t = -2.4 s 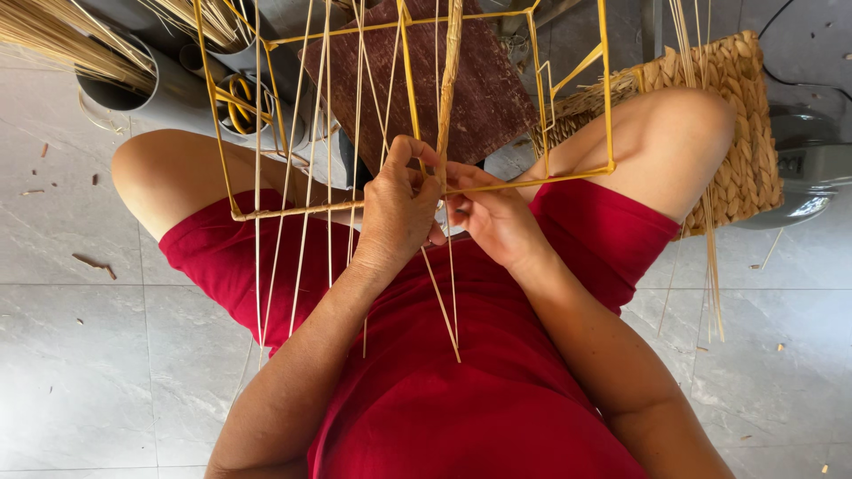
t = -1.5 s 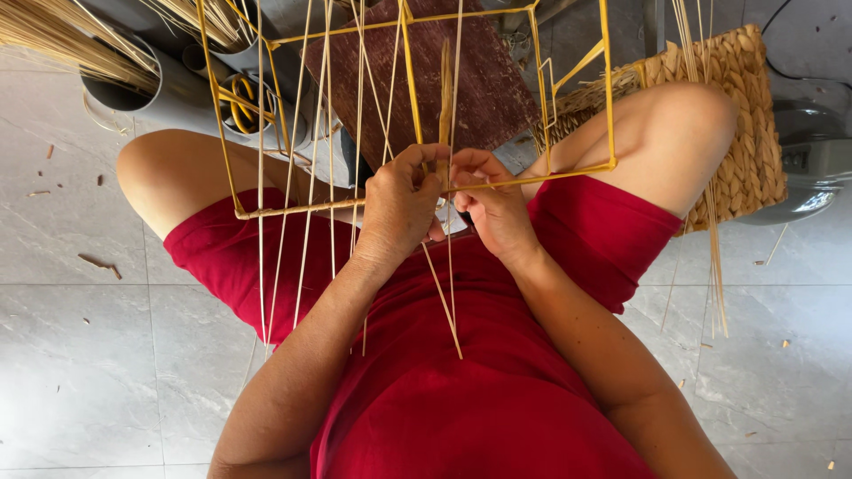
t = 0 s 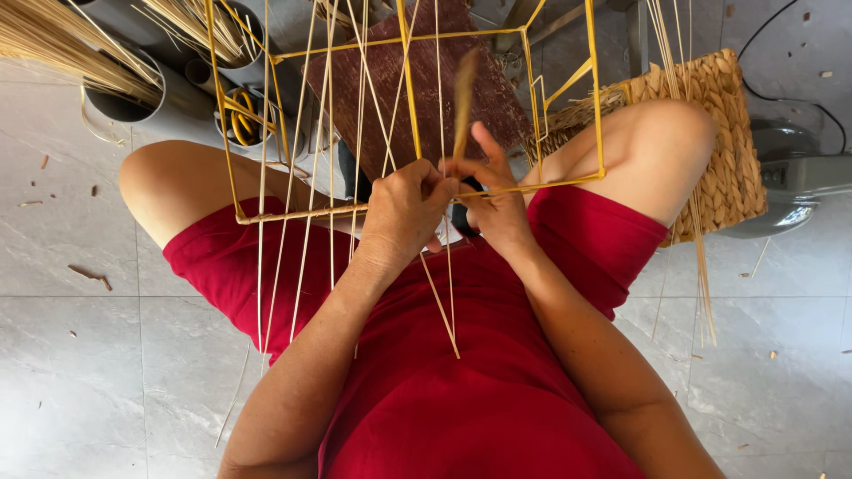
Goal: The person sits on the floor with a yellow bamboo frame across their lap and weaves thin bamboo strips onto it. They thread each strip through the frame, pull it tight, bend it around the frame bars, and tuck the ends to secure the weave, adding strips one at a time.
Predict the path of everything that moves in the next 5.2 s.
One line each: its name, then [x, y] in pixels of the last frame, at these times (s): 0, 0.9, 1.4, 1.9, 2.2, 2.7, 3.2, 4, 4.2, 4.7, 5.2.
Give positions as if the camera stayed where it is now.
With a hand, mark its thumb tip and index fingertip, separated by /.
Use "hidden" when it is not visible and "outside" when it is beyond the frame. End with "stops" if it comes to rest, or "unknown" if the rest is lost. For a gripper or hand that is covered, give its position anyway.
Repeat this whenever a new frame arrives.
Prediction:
flat tan fiber strip: [463, 113] [486, 157] [482, 98] [486, 101] [488, 94] [481, 87] [470, 119] [471, 110] [465, 117] [456, 140] [490, 215]
thin bamboo stick: hidden hidden hidden [696, 106] [747, 112] [743, 60] [483, 70] [455, 122] [470, 130] [475, 125] [446, 119]
left hand: [452, 181]/[441, 194] [451, 182]/[440, 179] [451, 187]/[451, 200] [456, 190]/[454, 202] [460, 187]/[459, 195] [468, 183]/[458, 191] [460, 183]/[454, 183] [459, 183]/[453, 177] [457, 184]/[455, 173] [458, 186]/[468, 189] [463, 186]/[463, 191]
right hand: [456, 190]/[453, 165] [501, 149]/[471, 145] [706, 162]/[710, 163] [697, 182]/[702, 181] [737, 176]/[738, 173] [791, 22]/[783, 34] [495, 58]/[491, 57] [480, 229]/[476, 247] [472, 247]/[467, 266] [459, 199]/[458, 170] [502, 217]/[493, 240]

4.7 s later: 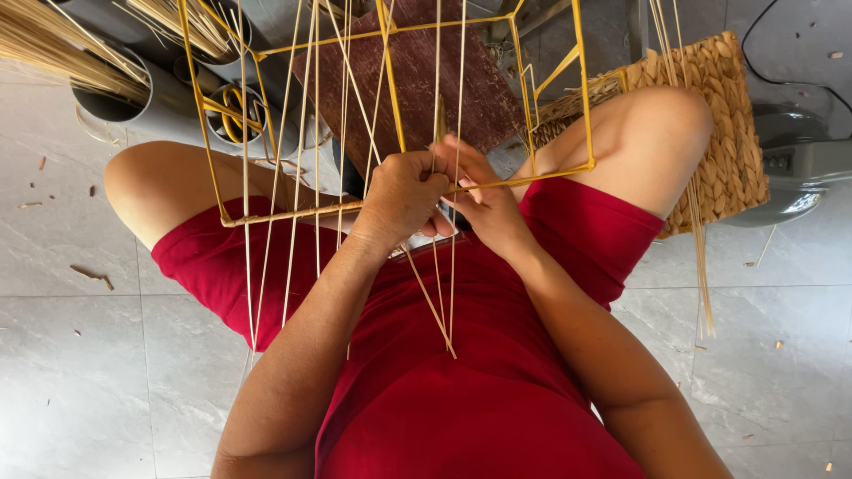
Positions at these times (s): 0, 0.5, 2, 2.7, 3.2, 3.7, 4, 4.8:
yellow rectangular frame: [394, 90] [388, 88] [387, 89] [379, 81] [385, 78] [379, 76] [388, 77] [389, 95]
flat tan fiber strip: [441, 130] [477, 207] [515, 174] [501, 111] [500, 112] [497, 110] [502, 106] [472, 94]
thin bamboo stick: [459, 113] [428, 108] [447, 102] [484, 93] [472, 89] [468, 88] [471, 89] [453, 101]
thin bamboo stick: hidden hidden hidden hidden hidden [736, 100] outside [488, 91]
left hand: [443, 178]/[454, 180] [447, 178]/[448, 183] [441, 177]/[425, 115] [469, 180]/[467, 191] [470, 181]/[470, 198] [469, 179]/[467, 189] [470, 177]/[468, 181] [462, 170]/[459, 178]
right hand: [447, 191]/[446, 162] [490, 209]/[482, 232] [525, 170]/[497, 175] [628, 143]/[602, 124] [694, 167]/[698, 168] [726, 156]/[728, 152] outside [502, 40]/[502, 41]

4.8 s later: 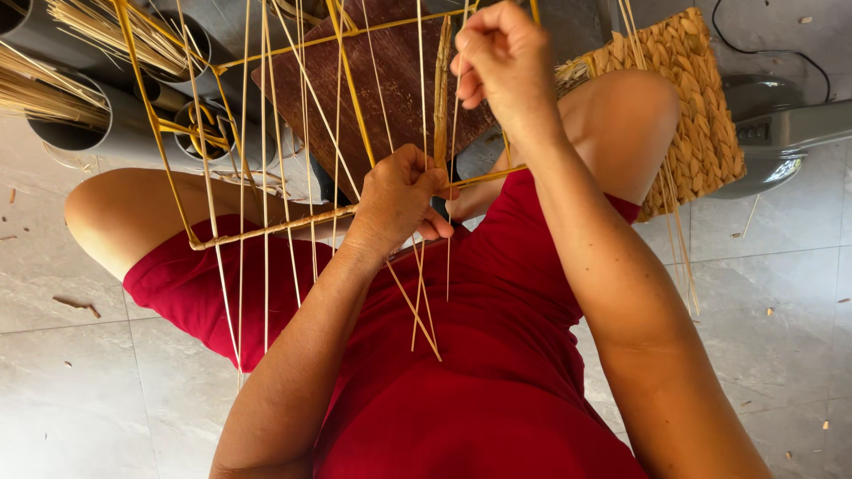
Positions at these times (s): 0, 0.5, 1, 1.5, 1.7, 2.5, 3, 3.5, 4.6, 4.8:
yellow rectangular frame: [357, 98] [356, 102] [357, 98] [358, 99] [355, 98] [352, 96] [354, 102] [356, 96] [347, 76] [345, 78]
flat tan fiber strip: [442, 90] [452, 94] [433, 135] [460, 189] [464, 188] [458, 121] [484, 193] [508, 170] [473, 121] [473, 119]
thin bamboo stick: [423, 100] [426, 103] [427, 98] [433, 99] [430, 97] [423, 94] [424, 101] [414, 97] [423, 78] [423, 81]
thin bamboo stick: [458, 87] [448, 94] [449, 98] [452, 99] [439, 97] [419, 88] [438, 101] [444, 95] [438, 80] [438, 83]
left hand: [440, 169]/[437, 177] [438, 173]/[428, 165] [438, 174]/[438, 162] [443, 175]/[453, 180] [447, 167]/[452, 180] [453, 170]/[443, 180] [437, 170]/[443, 164] [452, 166]/[442, 124] [465, 168]/[463, 181] [463, 169]/[462, 182]
right hand: [467, 33]/[467, 34] [456, 219]/[450, 231] [456, 246]/[456, 269] [441, 189]/[434, 161] [470, 190]/[459, 195] [479, 190]/[480, 155] [490, 193]/[482, 197] [517, 154]/[491, 164] [659, 142]/[669, 142] [672, 139]/[679, 136]

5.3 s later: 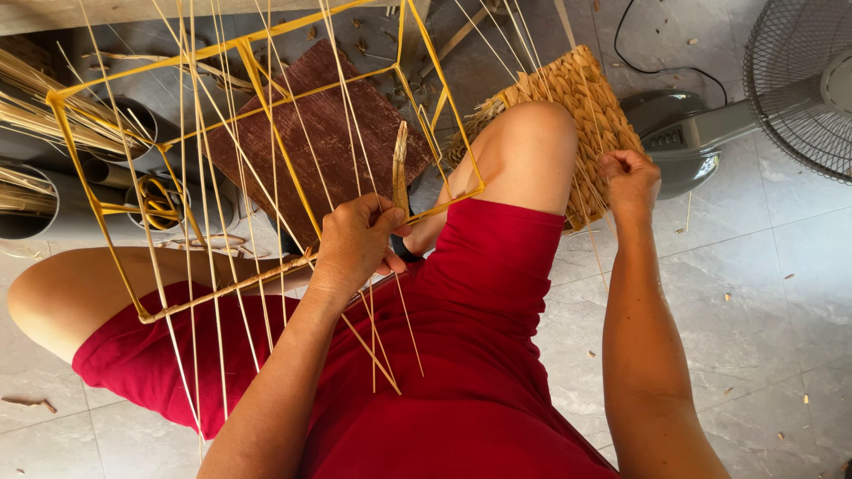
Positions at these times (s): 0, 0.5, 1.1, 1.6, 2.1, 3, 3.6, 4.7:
yellow rectangular frame: [277, 144] [277, 143] [277, 140] [278, 140] [280, 140] [286, 152] stops
thin bamboo stick: hidden hidden hidden [552, 80] [659, 86] [447, 79] [399, 131] [393, 132]
left hand: [398, 210]/[400, 222] [398, 210]/[400, 221] [398, 209]/[399, 219] [400, 209]/[400, 219] [400, 206]/[403, 217] [395, 203]/[394, 215] [392, 207]/[387, 201] [391, 207]/[380, 196]
right hand: [603, 156]/[603, 156] [572, 160]/[580, 159] [580, 145]/[584, 142] [583, 140]/[584, 137] [658, 107]/[654, 111] [465, 42]/[462, 64] [420, 246]/[412, 247] [421, 273]/[416, 288]

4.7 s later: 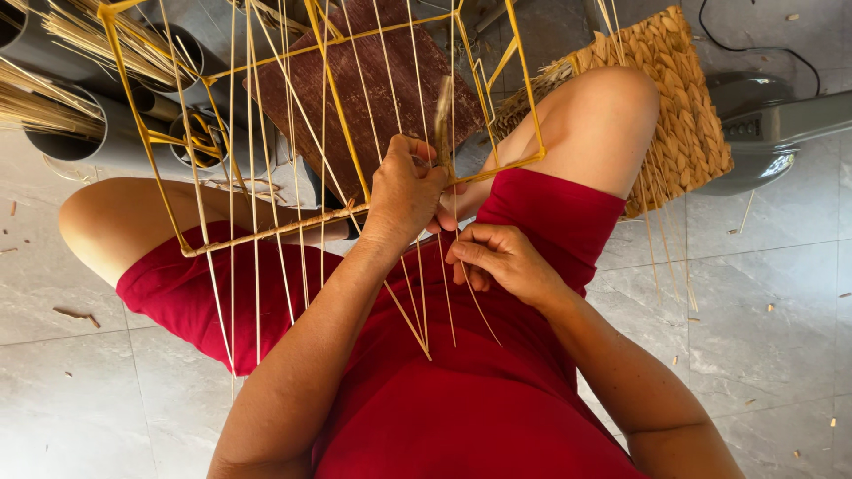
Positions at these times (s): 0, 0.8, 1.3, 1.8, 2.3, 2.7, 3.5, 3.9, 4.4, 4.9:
yellow rectangular frame: [337, 104] [335, 101] [339, 101] [339, 102] [336, 99] [335, 94] [332, 97] [324, 90] [329, 86] [331, 86]
flat tan fiber strip: [443, 122] [454, 180] [479, 175] [474, 131] [470, 164] [482, 175] [477, 161] [480, 148] [482, 147] [484, 139]
thin bamboo stick: [394, 101] [395, 98] [398, 100] [402, 99] [405, 95] [383, 91] [393, 92] [426, 94] stops
thin bamboo stick: [422, 101] [423, 98] [427, 96] [436, 94] [440, 89] [434, 83] [425, 92] [460, 94] stops
thin bamboo stick: [451, 87] [436, 98] [424, 91] [429, 92] [431, 87] [437, 74] [474, 81] hidden hidden hidden
thin bamboo stick: hidden hidden hidden hidden hidden hidden hidden hidden [645, 62] [782, 79]
left hand: [438, 169]/[428, 156] [447, 163]/[455, 171] [464, 179]/[452, 173] [462, 165]/[450, 174] [460, 162]/[452, 174] [438, 161]/[432, 128] [471, 167]/[471, 174] stops
right hand: [460, 242]/[452, 257] [463, 180]/[454, 167] [501, 170]/[484, 187] [484, 180]/[490, 125] [472, 174]/[462, 147] [504, 181]/[492, 199] [602, 118]/[576, 125] [642, 131]/[653, 126] [658, 135]/[662, 133] [771, 105]/[770, 112]

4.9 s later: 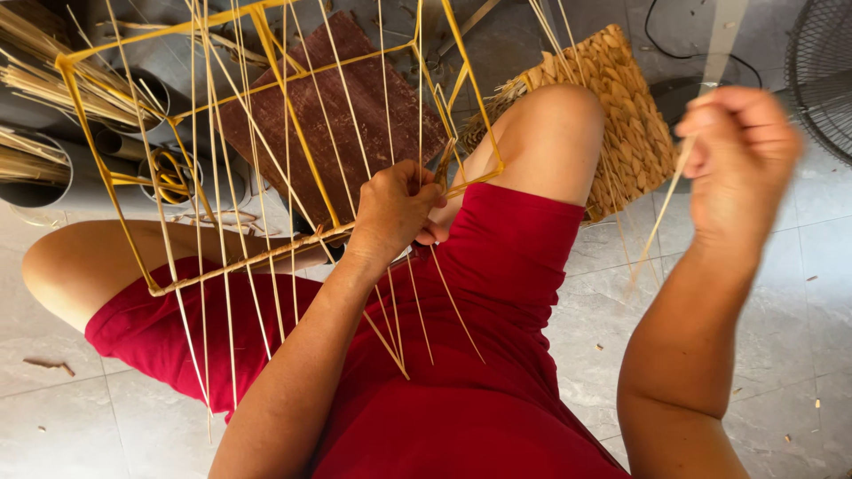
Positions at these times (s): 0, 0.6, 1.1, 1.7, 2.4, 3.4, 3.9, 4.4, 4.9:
yellow rectangular frame: [293, 120] [297, 134] [296, 136] [301, 140] [301, 138] [293, 130] [297, 126] [295, 106] [285, 93]
flat tan fiber strip: [445, 160] [425, 156] [425, 162] [426, 164] [437, 194] [445, 187] [450, 179] [447, 162] [449, 140]
thin bamboo stick: [387, 117] [374, 126] [378, 127] [381, 131] [385, 131] [383, 120] [383, 113] [376, 85] [372, 71]
thin bamboo stick: [421, 117] [397, 124] [401, 126] [402, 129] [407, 130] hidden hidden hidden hidden
thin bamboo stick: hidden hidden hidden hidden hidden [441, 110] [429, 92] [423, 38] [410, 21]
thin bamboo stick: [706, 90] [494, 52] [430, 114] [421, 128] [427, 129] [449, 93] [441, 67] [444, 20] outside
left hand: [436, 185]/[435, 192] [429, 178]/[427, 188] [425, 179]/[421, 181] [428, 182]/[415, 172] [427, 184]/[441, 185] [445, 188]/[446, 182] [446, 179]/[446, 182] [441, 167]/[443, 170] [432, 152]/[434, 158]
right hand: [700, 114]/[699, 120] [517, 10]/[514, 21] [473, 142]/[467, 152] [457, 232]/[450, 246] [447, 209]/[436, 176] [456, 178]/[450, 193] outside/[609, 474] [656, 361]/[632, 350] outside

